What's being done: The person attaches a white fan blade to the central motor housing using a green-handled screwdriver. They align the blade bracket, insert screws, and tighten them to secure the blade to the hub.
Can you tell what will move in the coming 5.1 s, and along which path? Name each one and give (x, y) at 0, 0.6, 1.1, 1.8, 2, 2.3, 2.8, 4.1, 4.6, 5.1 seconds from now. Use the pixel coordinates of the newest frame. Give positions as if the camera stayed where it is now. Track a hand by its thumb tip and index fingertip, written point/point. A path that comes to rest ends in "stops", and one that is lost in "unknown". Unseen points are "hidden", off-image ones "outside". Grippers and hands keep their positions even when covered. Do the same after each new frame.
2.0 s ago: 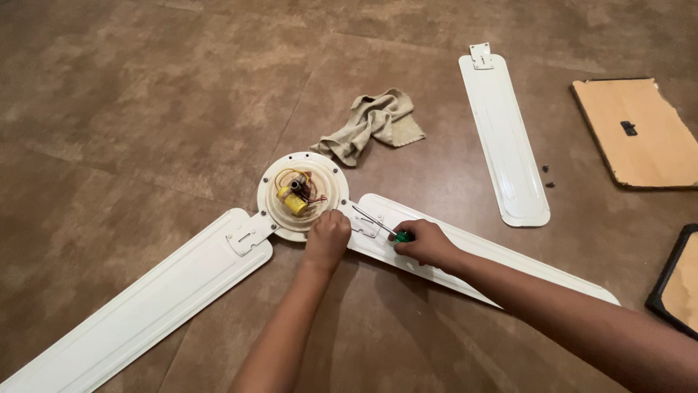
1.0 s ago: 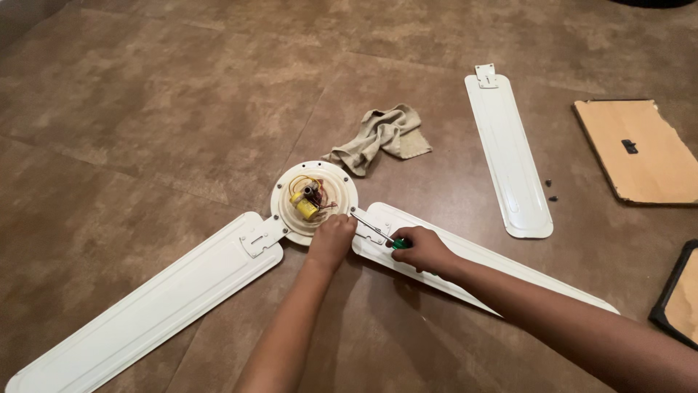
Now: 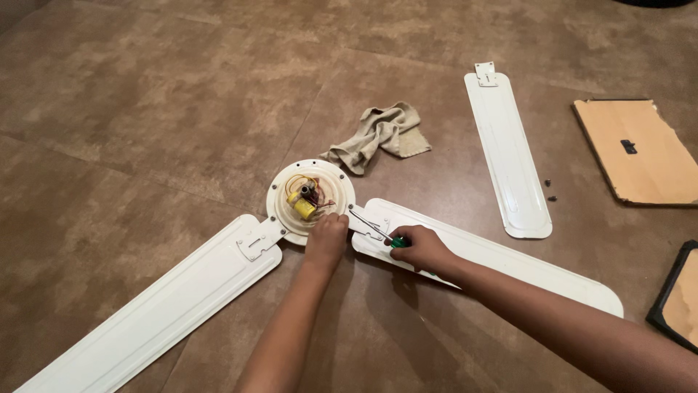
green-handled screwdriver: (390, 239) (393, 229) (395, 230) (389, 229) (390, 223) (387, 217) (390, 211) (405, 209) stops
small dark screw: hidden hidden hidden hidden hidden (342, 218) (377, 246) (377, 246) hidden hidden
left hand: (339, 227)/(343, 225) (332, 220)/(334, 213) (331, 220)/(338, 212) (337, 220)/(340, 220) (332, 219)/(336, 203) (333, 228)/(340, 210) (350, 241)/(348, 229) (395, 264)/(376, 240) (360, 256)/(365, 246) (353, 270)/(360, 257)
right hand: (392, 254)/(389, 244) (399, 245)/(398, 228) (401, 247)/(400, 230) (395, 245)/(397, 226) (397, 239)/(396, 221) (395, 218)/(395, 204) (400, 211)/(398, 199) (416, 208)/(414, 200) stops

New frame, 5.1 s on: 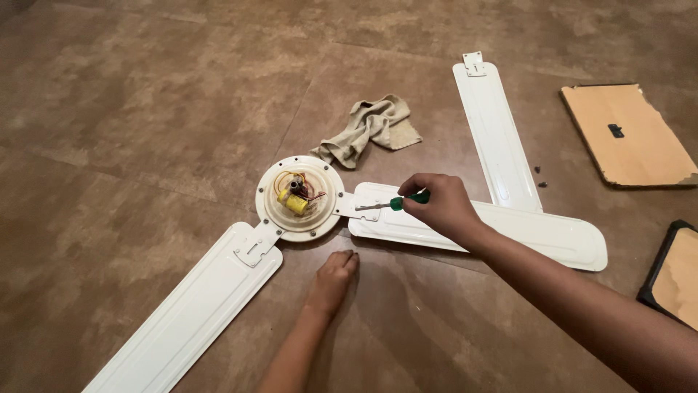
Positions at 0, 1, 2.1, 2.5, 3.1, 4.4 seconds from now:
left hand: (350, 268)/(356, 254) (328, 210)/(328, 198) (331, 207)/(333, 198) (330, 210)/(333, 203) (328, 212)/(334, 205) (334, 210)/(333, 201)

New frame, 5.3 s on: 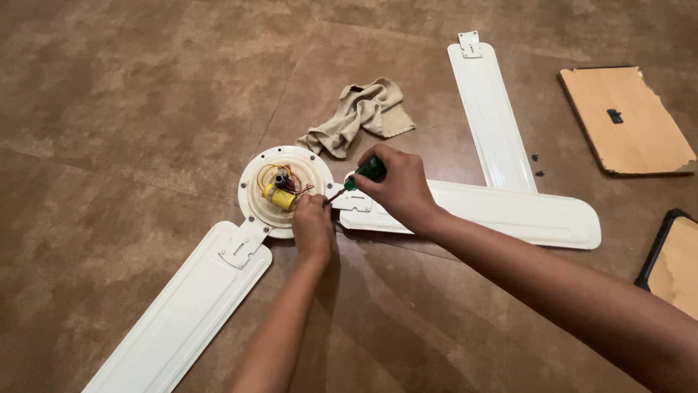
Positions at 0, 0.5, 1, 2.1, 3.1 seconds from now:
green-handled screwdriver: (352, 182) (350, 183) (363, 177) (370, 173) (370, 172)
small dark screw: (325, 203) (326, 206) (345, 232) hidden hidden
left hand: (328, 204)/(324, 200) (328, 209)/(324, 194) (334, 225)/(332, 211) (323, 204)/(323, 198) (318, 194)/(323, 190)
right hand: (355, 178)/(364, 167) (352, 176)/(360, 152) (368, 169)/(376, 150) (376, 164)/(385, 149) (376, 164)/(385, 151)

